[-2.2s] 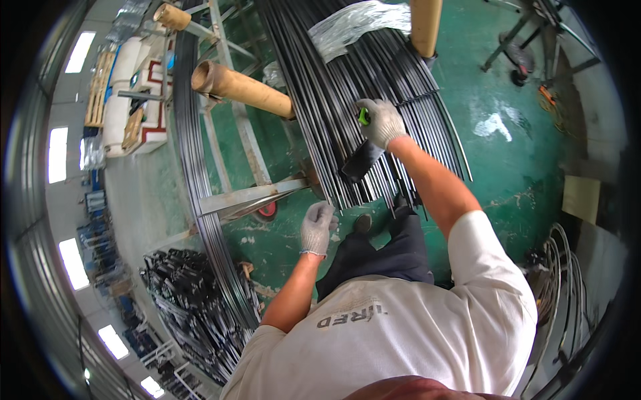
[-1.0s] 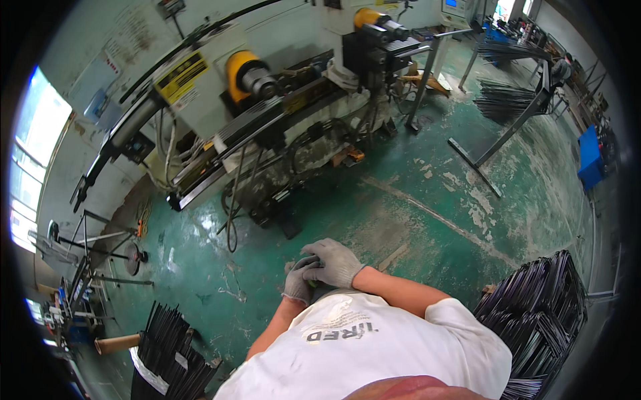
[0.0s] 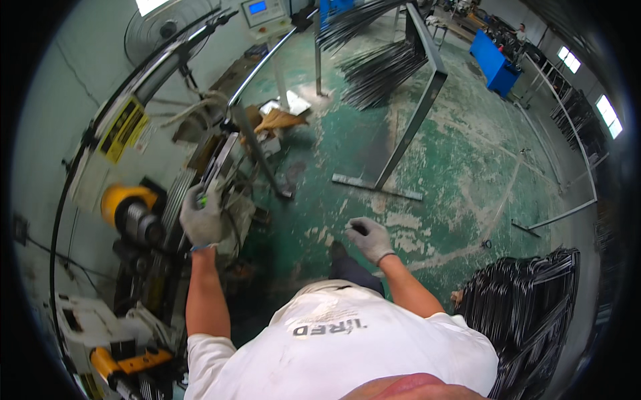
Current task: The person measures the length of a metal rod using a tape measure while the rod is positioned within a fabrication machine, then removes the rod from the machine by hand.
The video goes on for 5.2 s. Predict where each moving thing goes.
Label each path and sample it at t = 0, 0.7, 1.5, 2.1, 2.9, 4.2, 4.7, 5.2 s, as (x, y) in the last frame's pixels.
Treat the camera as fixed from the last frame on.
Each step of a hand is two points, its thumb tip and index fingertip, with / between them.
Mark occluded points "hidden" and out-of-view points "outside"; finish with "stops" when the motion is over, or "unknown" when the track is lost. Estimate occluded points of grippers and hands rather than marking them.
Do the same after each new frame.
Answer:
green and black tape measure: (201, 200) (179, 171) (181, 175) (174, 192) (265, 73) (305, 32) stops
metal hex key: hidden hidden (101, 124) (97, 80) (336, 79) (283, 26) stops
left hand: (212, 195)/(205, 188) (182, 163)/(173, 165) (179, 169)/(173, 169) (175, 181)/(169, 185) (272, 69)/(268, 71) (310, 28)/(299, 35) (309, 22)/(302, 30) (307, 25)/(302, 28)
right hand: (349, 231)/(353, 223) (189, 57)/(188, 55) (110, 115)/(108, 116) (98, 72)/(101, 74) (336, 72)/(334, 75) (294, 27)/(295, 31) (293, 33)/(294, 37) (296, 34)/(294, 36)

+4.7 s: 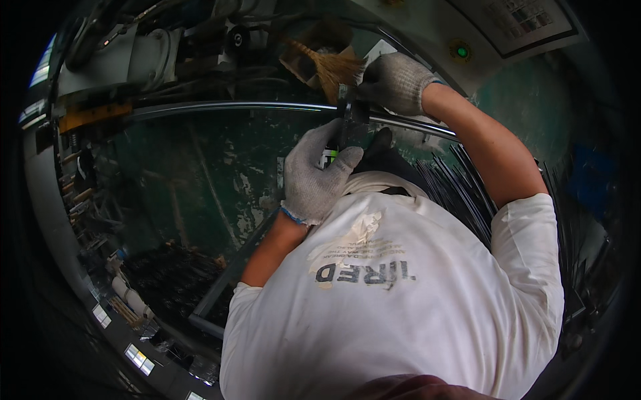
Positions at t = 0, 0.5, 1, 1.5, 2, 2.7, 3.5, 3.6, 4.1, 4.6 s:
green and black tape measure: (329, 157) (337, 144) (340, 141) (336, 153) (305, 145) (266, 138) (258, 131) (258, 130) (269, 143) (206, 175)
metal hex key: (386, 42) (389, 43) (393, 40) hidden hidden (310, 88) (314, 79) (316, 79) (330, 81) hidden
black metal stop plate: (350, 120) (347, 118) (352, 114) (351, 114) (327, 113) (288, 108) (275, 107) (276, 106) (271, 118) (270, 116)
left hand: (363, 150)/(340, 124) (357, 139)/(351, 122) (357, 138)/(351, 122) (347, 144)/(344, 126) (325, 137)/(321, 120) (281, 129)/(276, 115) (275, 124)/(270, 112) (275, 123)/(269, 113) (293, 148)/(277, 116) (215, 180)/(200, 154)
right hand: (364, 89)/(375, 90) (379, 94)/(377, 91) (377, 94)/(378, 90) (363, 102)/(366, 91) (340, 101)/(344, 93) (309, 94)/(309, 85) (319, 82)/(324, 76) (329, 86)/(328, 79) (342, 89)/(347, 71) (205, 179)/(207, 170)

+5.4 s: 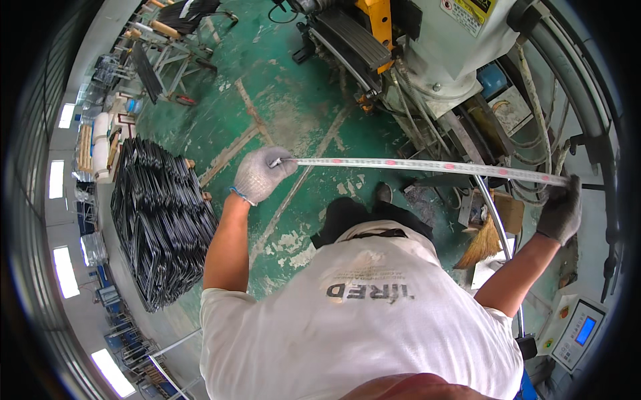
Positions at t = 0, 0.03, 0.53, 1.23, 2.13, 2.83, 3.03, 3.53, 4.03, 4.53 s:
green and black tape measure: (277, 163) (277, 157) (338, 72) (298, 19) (314, 31) (330, 38) (322, 35) stops
left hand: (299, 167)/(293, 161) (299, 162)/(292, 156) (346, 84)/(340, 79) (312, 24)/(308, 20) (320, 31)/(316, 25) (330, 33)/(323, 21) stops
right hand: (573, 180)/(568, 175) (576, 183)/(571, 177) (481, 174)/(470, 166) (505, 278)/(497, 271) (511, 301)/(504, 297) (511, 313)/(508, 309) (516, 305)/(508, 302) stops

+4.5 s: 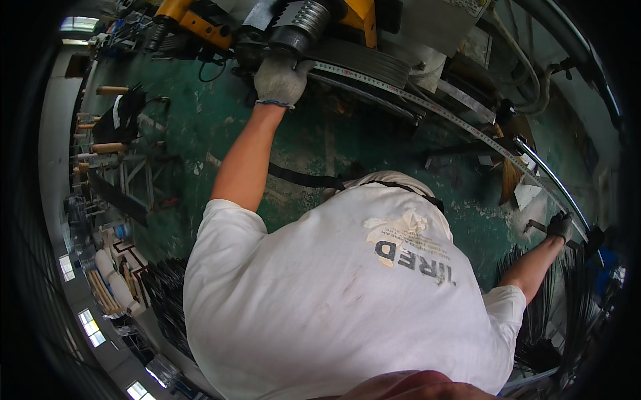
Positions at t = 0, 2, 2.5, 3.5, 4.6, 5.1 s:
green and black tape measure: (296, 66) (278, 69) (427, 188) (573, 230) (582, 256) (582, 256)
metal hex key: hidden hidden hidden (602, 217) (578, 211) (578, 211)
black metal stop plate: (594, 241) (594, 241) (594, 241) (579, 233) stops
left hand: (310, 64)/(296, 58) (295, 67)/(290, 61) (418, 185)/(411, 182) (575, 242)/(576, 221) (593, 252)/(580, 232) (593, 251)/(579, 231)
right hand: (570, 210)/(563, 214) (566, 239)/(562, 236) (510, 214)/(500, 210) (591, 220)/(590, 217) (579, 217)/(575, 213) (579, 218)/(575, 214)

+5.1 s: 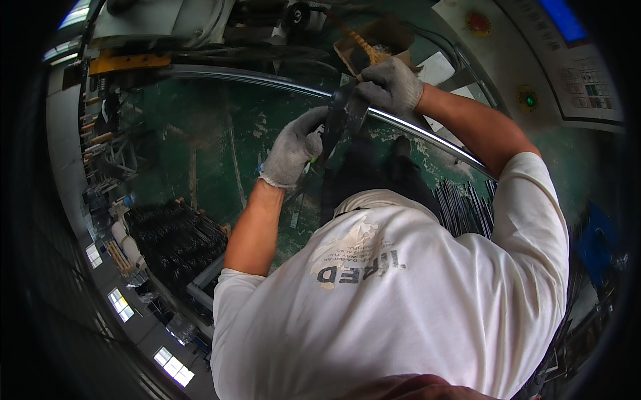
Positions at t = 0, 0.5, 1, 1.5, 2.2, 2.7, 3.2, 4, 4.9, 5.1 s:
green and black tape measure: (314, 152) (321, 152) (328, 137) (332, 135) hidden hidden (339, 132) (213, 144) (131, 115) (131, 102)
metal hex key: (359, 77) (366, 74) (368, 75) (373, 75) (388, 84) (398, 91) (416, 96) hidden hidden hidden
black metal stop plate: (343, 115) (349, 115) (352, 116) (357, 114) (361, 114) (361, 106) (353, 123) stops
left hand: (326, 138)/(335, 108) (328, 141)/(342, 115) (331, 145)/(346, 117) (334, 149)/(352, 119) (344, 138)/(351, 118) (356, 122)/(358, 116) (351, 128)/(350, 115) (219, 154)/(214, 126) (133, 117)/(138, 110) (130, 105)/(137, 97)
right hand: (361, 87)/(365, 86) (365, 88)/(369, 86) (369, 91)/(379, 87) (374, 94)/(388, 92) (376, 92)/(383, 93) (404, 102)/(410, 102) (425, 108)/(430, 94) (210, 144)/(215, 140) (151, 58)/(155, 60) (152, 68)/(157, 71)

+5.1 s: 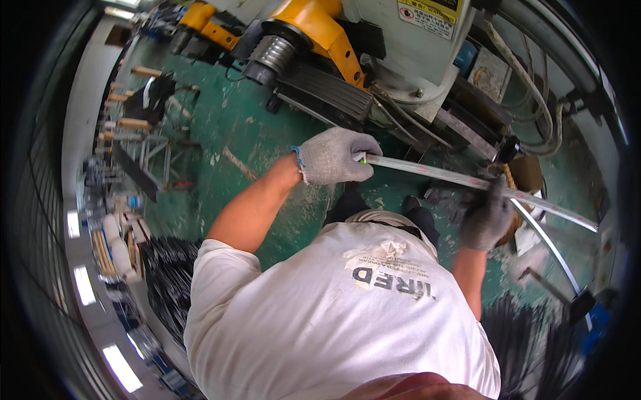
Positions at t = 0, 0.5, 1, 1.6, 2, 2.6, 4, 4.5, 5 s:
green and black tape measure: (362, 158) (259, 95) (273, 100) (270, 83) (272, 82) (287, 83) (291, 84) (353, 208) (457, 293)
left hand: (366, 169)/(372, 155) (267, 97)/(272, 91) (282, 99)/(287, 94) (282, 77)/(275, 69) (285, 83)/(278, 71) (292, 86)/(284, 77) (297, 89)/(290, 81) (354, 212)/(361, 207) (474, 293)/(471, 280)
right hand: (505, 179)/(489, 176) (534, 266)/(526, 262) (517, 242)/(514, 236) (535, 247)/(531, 241) (542, 245)/(538, 239) (546, 253)/(543, 246) (539, 264)/(538, 256) (371, 218)/(373, 213) (476, 300)/(473, 292)

